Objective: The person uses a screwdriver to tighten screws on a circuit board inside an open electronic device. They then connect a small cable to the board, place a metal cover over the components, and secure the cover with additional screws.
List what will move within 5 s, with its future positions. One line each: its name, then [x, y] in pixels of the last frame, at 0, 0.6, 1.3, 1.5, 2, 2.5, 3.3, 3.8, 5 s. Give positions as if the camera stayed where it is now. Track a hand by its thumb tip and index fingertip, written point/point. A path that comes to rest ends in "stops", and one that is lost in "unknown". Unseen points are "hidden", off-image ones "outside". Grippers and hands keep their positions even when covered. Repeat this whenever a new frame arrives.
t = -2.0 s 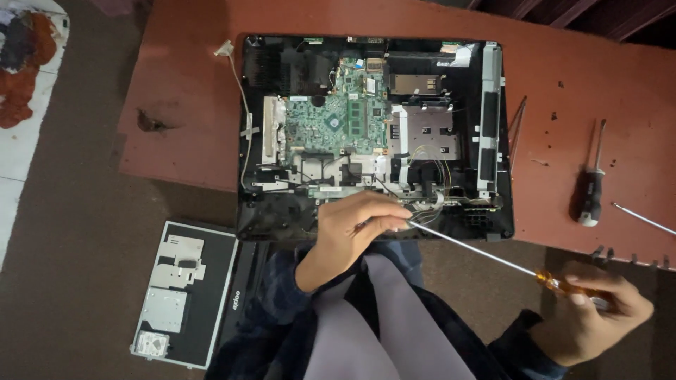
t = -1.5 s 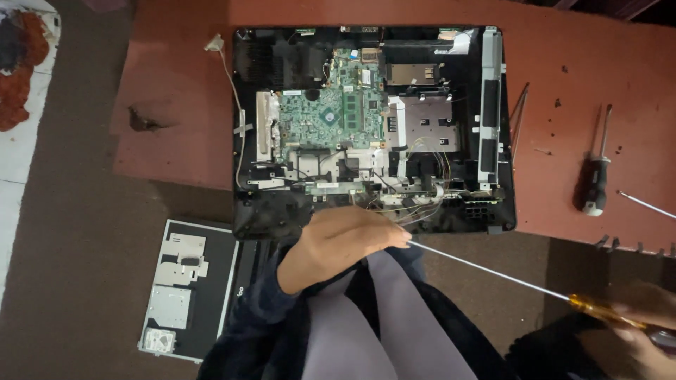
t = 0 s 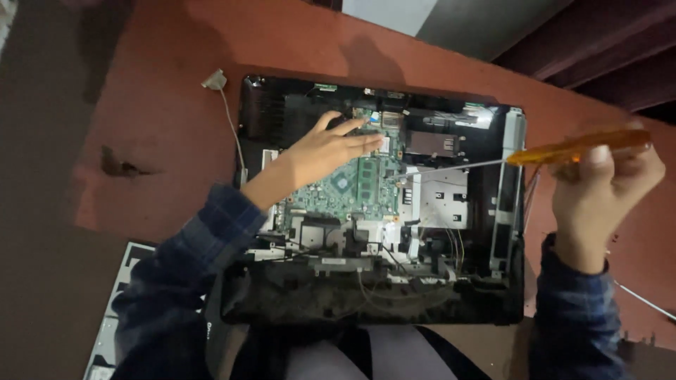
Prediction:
long screwdriver with orange handle: [514, 159] [468, 125] [462, 121] [461, 121] [462, 120] [463, 120] [458, 119] [453, 122] [420, 125]
left hand: [326, 149]/[382, 143] [323, 151]/[381, 140] [324, 153]/[379, 143] [323, 152]/[379, 143] [321, 152]/[379, 143] [323, 154]/[379, 142] [324, 153]/[380, 143] [322, 153]/[380, 143] [345, 148]/[375, 136]
right hand: [593, 138]/[575, 142] [534, 104]/[523, 96] [523, 98]/[512, 90] [522, 96]/[510, 91] [523, 96]/[510, 91] [522, 100]/[511, 91] [513, 98]/[504, 90] [504, 105]/[497, 95] [412, 92]/[498, 137]

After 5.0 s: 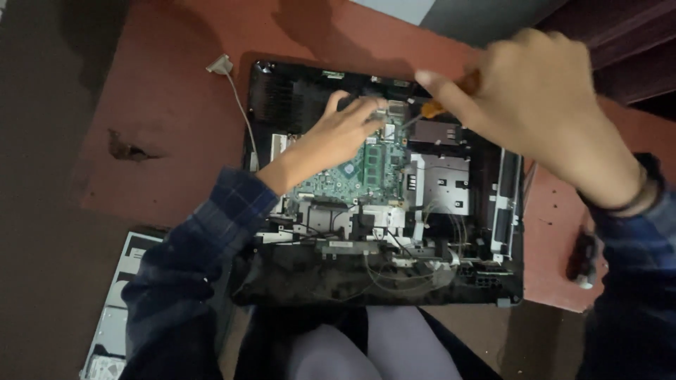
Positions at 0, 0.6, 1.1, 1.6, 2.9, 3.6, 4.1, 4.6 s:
long screwdriver with orange handle: [431, 109] [455, 104] [454, 102] [444, 90] [443, 90] [434, 99] [437, 90] [436, 94]
left hand: [352, 135]/[382, 123] [483, 116]/[454, 124] [479, 113]/[479, 99] [475, 95]/[461, 56] [459, 97]/[458, 76] [462, 99]/[456, 100] [466, 93]/[435, 117] [468, 101]/[463, 87]
right hand: [424, 76]/[507, 120] [476, 105]/[476, 89] [428, 65]/[520, 102] [453, 53]/[510, 78] [440, 59]/[475, 73] [438, 79]/[472, 88] [454, 95]/[448, 97] [458, 85]/[468, 99]

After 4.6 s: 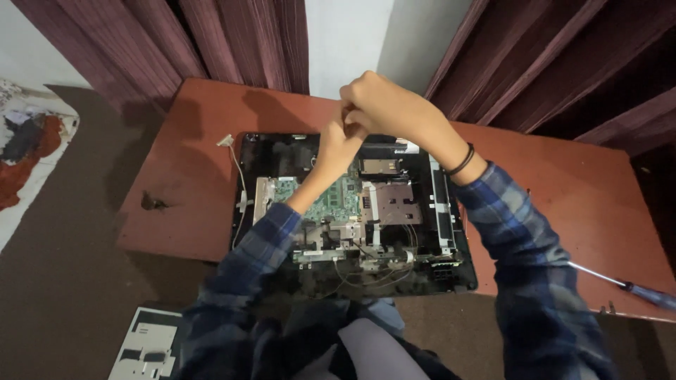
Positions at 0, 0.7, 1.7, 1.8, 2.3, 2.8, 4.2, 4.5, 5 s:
long screwdriver with orange handle: [346, 119] [349, 130] [336, 133] [337, 133] [334, 137] [504, 280] [473, 246] stops
left hand: [368, 122]/[364, 115] [362, 127]/[357, 109] [364, 126]/[347, 122] [365, 127]/[348, 125] [353, 137]/[331, 138] [282, 230]/[288, 212] [325, 175]/[326, 170] [325, 168]/[326, 169] [325, 167]/[327, 168]
right hand: [355, 111]/[363, 118] [344, 112]/[359, 114] [342, 106]/[355, 127] [336, 103]/[358, 122] [343, 118]/[354, 121] [510, 311]/[502, 292] [364, 206]/[367, 190] [370, 201]/[370, 197] [372, 206]/[364, 198]

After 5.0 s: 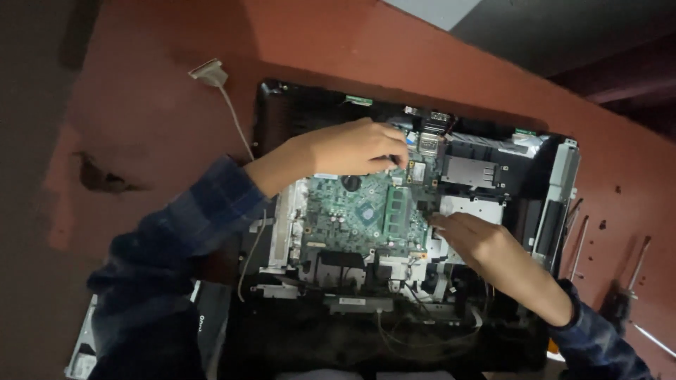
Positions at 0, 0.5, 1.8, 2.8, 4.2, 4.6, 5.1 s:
thin black antenna cable: [430, 218] [425, 179] [421, 181] [424, 183] [414, 178] stops
left hand: [392, 168]/[394, 169] [397, 162]/[403, 170] [391, 186]/[407, 181] [395, 183]/[411, 180] [412, 162]/[405, 160] [405, 162]/[388, 172] [407, 154]/[393, 160]
right hand: [444, 241]/[434, 223] [434, 184]/[426, 175] [433, 188]/[426, 183] [428, 181]/[426, 178] [420, 179]/[418, 175] stops

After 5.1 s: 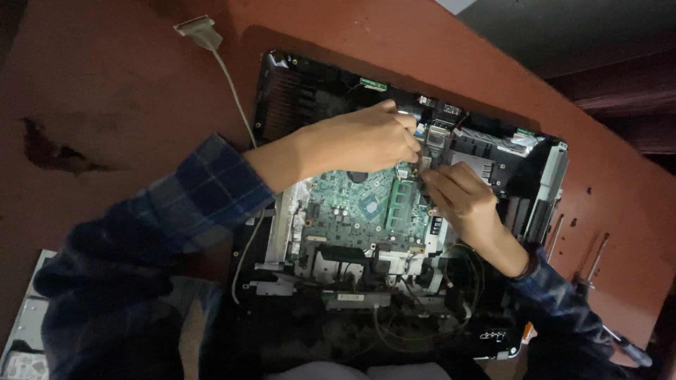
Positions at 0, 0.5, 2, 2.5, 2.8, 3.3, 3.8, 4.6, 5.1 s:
left hand: [420, 152]/[404, 157] [405, 176]/[397, 167] [394, 170]/[413, 162] [392, 168]/[411, 163] [390, 168]/[412, 163] [391, 167]/[410, 164] [393, 168]/[415, 160] [389, 167]/[400, 165] [391, 163]/[414, 159]

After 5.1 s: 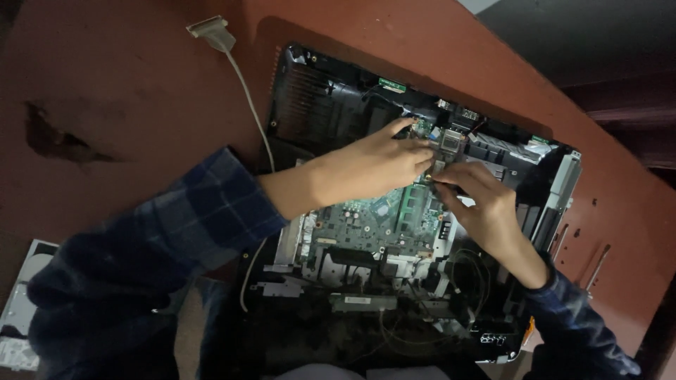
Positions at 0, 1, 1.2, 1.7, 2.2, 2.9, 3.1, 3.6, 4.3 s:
thin black antenna cable: [432, 176] [435, 168] [436, 166] [441, 161] [442, 159] [446, 160] [447, 159] [445, 159] hidden
left hand: [403, 163]/[427, 161] [417, 139]/[422, 157] [418, 142]/[425, 154] [426, 149]/[428, 156] [423, 141]/[429, 154] [426, 141]/[426, 158] [428, 140]/[427, 156] [433, 136]/[427, 155] [402, 172]/[425, 183]
right hand: [436, 186]/[433, 175] [440, 173]/[437, 161] [443, 170]/[437, 159] [441, 170]/[438, 156] [442, 169]/[439, 155] [440, 162]/[442, 148] [441, 159]/[441, 151] [441, 159]/[441, 152] [545, 311]/[542, 300]

